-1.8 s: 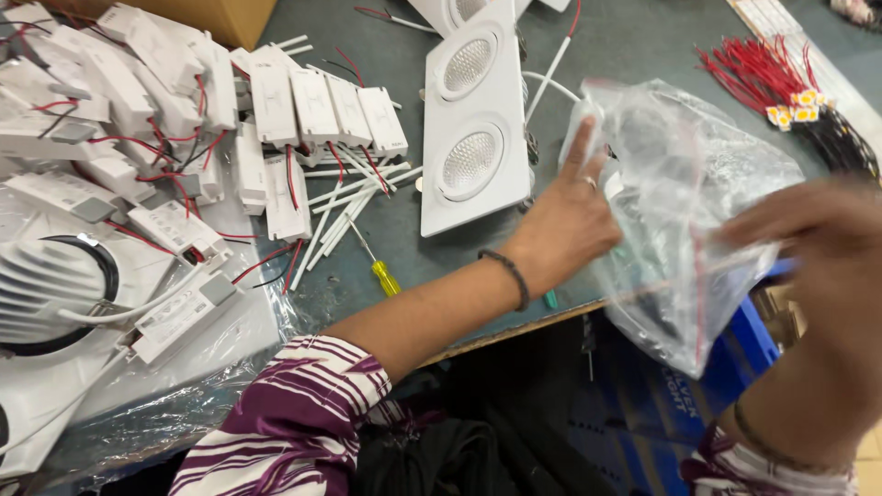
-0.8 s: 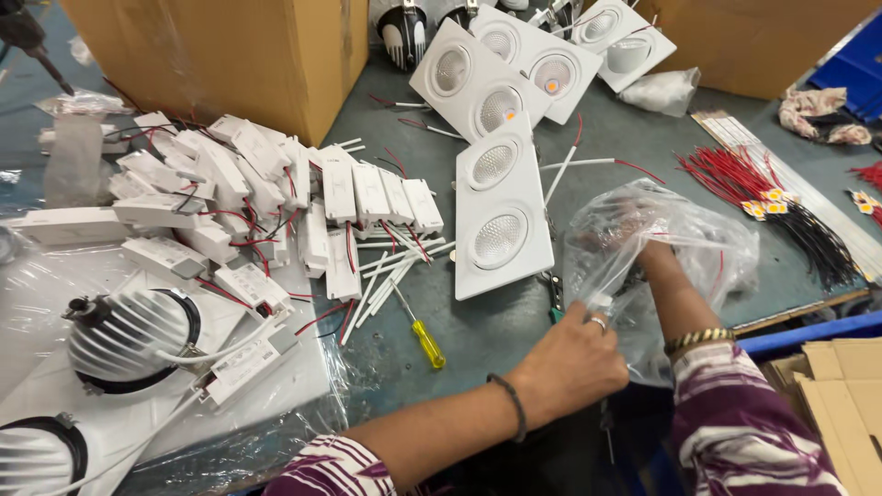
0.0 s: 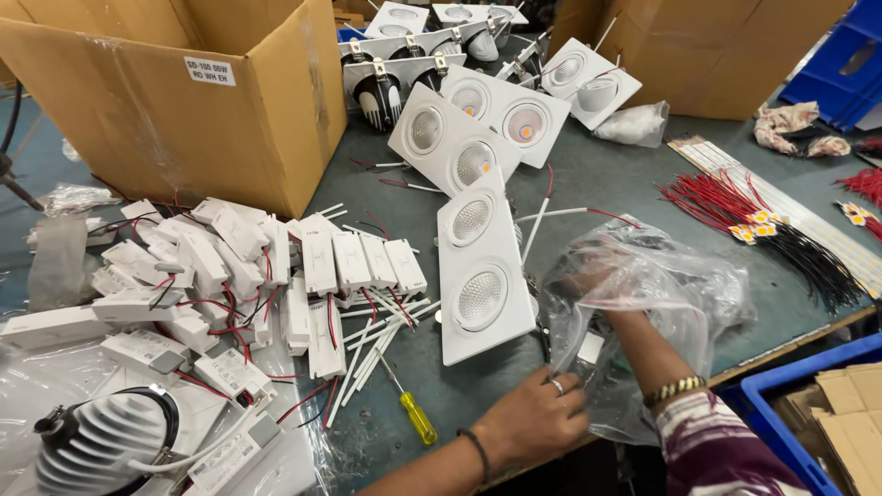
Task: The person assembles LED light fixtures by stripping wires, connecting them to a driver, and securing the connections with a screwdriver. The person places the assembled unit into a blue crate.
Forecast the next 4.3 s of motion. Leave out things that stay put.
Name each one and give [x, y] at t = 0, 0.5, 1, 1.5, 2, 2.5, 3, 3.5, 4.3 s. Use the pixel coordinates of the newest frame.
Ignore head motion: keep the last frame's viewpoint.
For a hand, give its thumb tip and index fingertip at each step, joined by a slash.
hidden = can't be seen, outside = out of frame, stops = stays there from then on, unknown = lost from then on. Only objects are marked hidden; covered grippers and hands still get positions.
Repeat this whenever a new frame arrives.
clear plastic bag of grey caps: [648, 317] [652, 292] [618, 262] [651, 312] [662, 295] [658, 301] [640, 308] stops
handful of grey plastic caps: hidden hidden hidden [646, 324] [530, 345] [404, 342] stops
left hand: [575, 431]/[566, 425] [595, 425]/[584, 418] [602, 384]/[602, 377] [563, 387]/[568, 379] [568, 386]/[571, 373] [571, 375]/[573, 351] [570, 397]/[565, 396] [572, 403]/[553, 397] [562, 390]/[545, 386]
right hand: [548, 272]/[575, 241] [558, 270]/[576, 246] [610, 229]/[615, 228] [658, 268]/[640, 272] [558, 336]/[539, 313] [402, 349]/[390, 323] [603, 339]/[607, 327] [553, 316]/[556, 276] [560, 288]/[568, 269]

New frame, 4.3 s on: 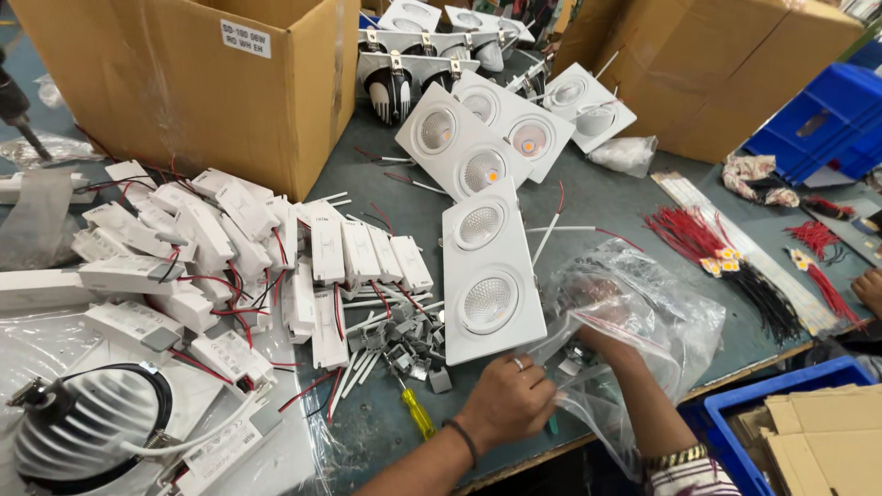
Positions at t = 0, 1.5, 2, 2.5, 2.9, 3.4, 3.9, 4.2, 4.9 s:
clear plastic bag of grey caps: [634, 331] [676, 321] [716, 244] [824, 484] outside outside outside hidden hidden
left hand: [555, 405]/[539, 400] [682, 408]/[688, 401] [503, 487]/[506, 483] outside outside outside outside outside outside
right hand: [554, 305]/[562, 287] [679, 347]/[682, 299] [778, 144]/[839, 100] [849, 458]/outside outside outside [468, 444]/[450, 447] [427, 380]/[411, 376] outside/[444, 495]

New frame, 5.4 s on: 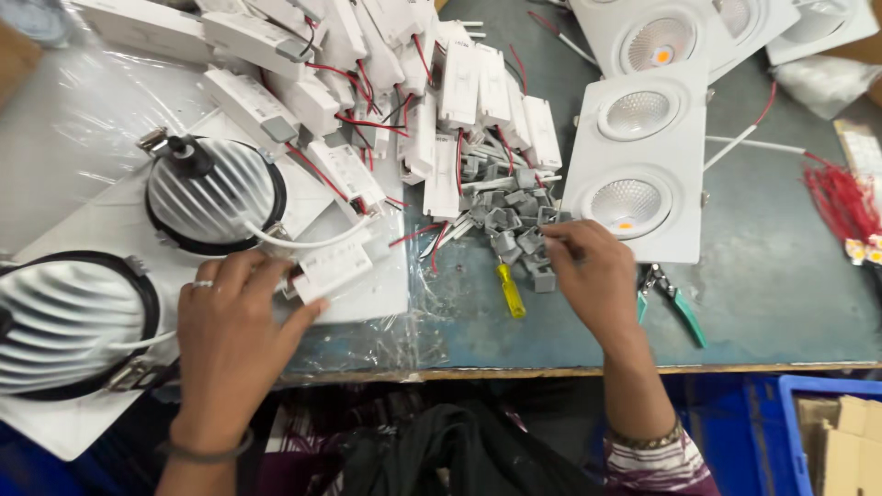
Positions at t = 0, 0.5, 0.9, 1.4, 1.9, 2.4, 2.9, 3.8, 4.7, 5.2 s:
white LED driver with red and black wires: [333, 267] [350, 306] [349, 299] [342, 295] [319, 293] [290, 302] [302, 293] [284, 299] [284, 282] [266, 310]
small grey plastic end cap: hidden [515, 243] [463, 275] [458, 281] [460, 275] [344, 261] [334, 277] hidden hidden [343, 257]
left hand: [321, 314]/[289, 269] [316, 353]/[289, 298] [323, 339]/[301, 309] [325, 327]/[303, 301] [277, 323]/[274, 292] [282, 303]/[282, 312] [293, 302]/[288, 311] [316, 324]/[318, 285] [319, 325]/[321, 302] [336, 283]/[316, 262]
right hand: [546, 248]/[545, 236] [517, 256]/[514, 229] [446, 285]/[464, 271] [469, 292]/[449, 269] [469, 293]/[452, 262] [359, 277]/[335, 241] [352, 284]/[341, 271] [358, 301]/[344, 279] [351, 323]/[335, 292] [344, 283]/[325, 217]

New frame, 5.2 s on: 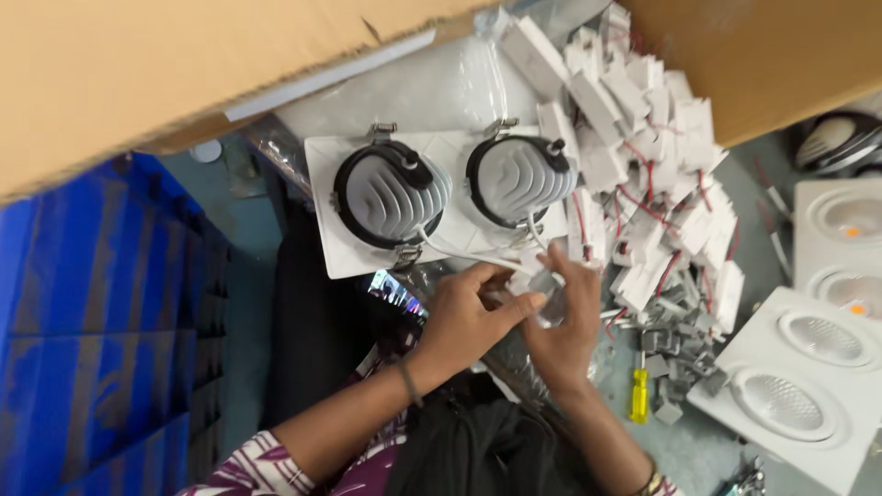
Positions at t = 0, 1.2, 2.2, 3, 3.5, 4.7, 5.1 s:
white LED driver with red and black wires: [537, 289] [535, 314] [526, 355] stops
white LED driver with red and black wires: [586, 227] [586, 227] [577, 229] [580, 316] [582, 312] [594, 306] [591, 304]
small grey plastic end cap: [543, 284] [518, 316] hidden hidden hidden hidden hidden
left hand: [533, 298]/[519, 273] [512, 328]/[511, 294] [562, 291]/[554, 270] [532, 334]/[530, 295] [528, 322]/[527, 294] [546, 323]/[539, 298] [541, 310]/[532, 306]
right hand: [518, 300]/[554, 248] [512, 323]/[520, 296] [589, 246]/[556, 222] [663, 337]/[682, 308] [629, 361]/[642, 336] [608, 381]/[613, 361] [610, 381]/[623, 362]

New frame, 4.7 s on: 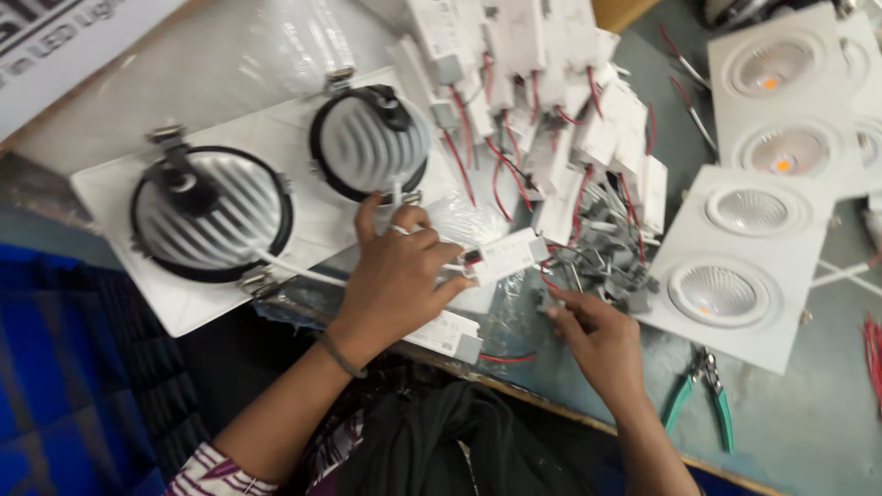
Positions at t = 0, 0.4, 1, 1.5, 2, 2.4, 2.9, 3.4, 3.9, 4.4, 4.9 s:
white LED driver with red and black wires: [506, 256] [497, 255] [494, 256] [482, 253] [488, 255] [479, 254] [477, 259] [509, 255] [493, 265] stops
small grey plastic end cap: [554, 303] [564, 302] [532, 277] [485, 257] [490, 260] [490, 263] [490, 266] [523, 250] [520, 258] [510, 266] [497, 266]
left hand: [468, 283]/[456, 257] [459, 271]/[451, 268] [451, 261]/[451, 260] [458, 254]/[460, 257] [452, 257]/[462, 260] [455, 265]/[457, 264] [455, 267]/[461, 259] [512, 287]/[488, 250] [511, 280]/[493, 251] [495, 283]/[478, 259] [486, 281]/[483, 237]
right hand: [554, 313]/[556, 291] [555, 314]/[564, 292] [527, 300]/[545, 278] [491, 274]/[487, 244] [501, 266]/[488, 241] [501, 270]/[496, 265] [495, 284]/[488, 250] [525, 270]/[513, 216] [533, 262]/[506, 222] [513, 273]/[495, 235] [515, 273]/[498, 230]

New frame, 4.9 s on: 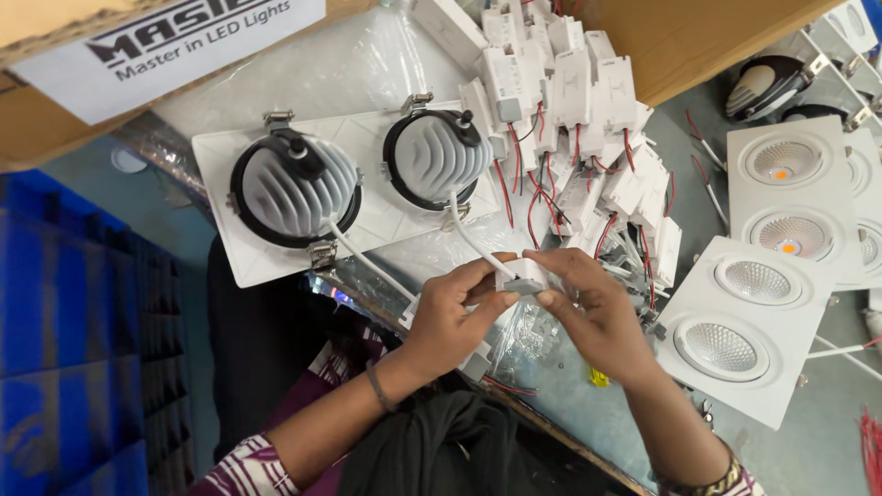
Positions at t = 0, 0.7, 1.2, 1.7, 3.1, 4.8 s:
white twin downlight fixture with finned heat sinks: [361, 179] [361, 179] [361, 179] [361, 179] [372, 185] outside
white LED driver with red and black wires: [444, 338] [444, 338] [444, 338] [444, 338] [459, 319] hidden
white LED driver with red and black wires: [526, 277] [542, 283] [532, 295] [520, 299] [482, 286] hidden
small grey plastic end cap: [412, 313] [412, 313] hidden hidden [432, 303] hidden
small grey plastic end cap: [522, 287] [541, 255] hidden hidden hidden hidden
left hand: [511, 297]/[514, 258] [531, 305]/[520, 276] [513, 312]/[519, 271] [492, 303]/[507, 281] [451, 145]/[415, 137] unknown
right hand: [537, 295]/[528, 255] [563, 261]/[534, 241] [529, 319]/[525, 278] [498, 309]/[521, 282] [450, 336]/[448, 279] [341, 268]/[306, 224]

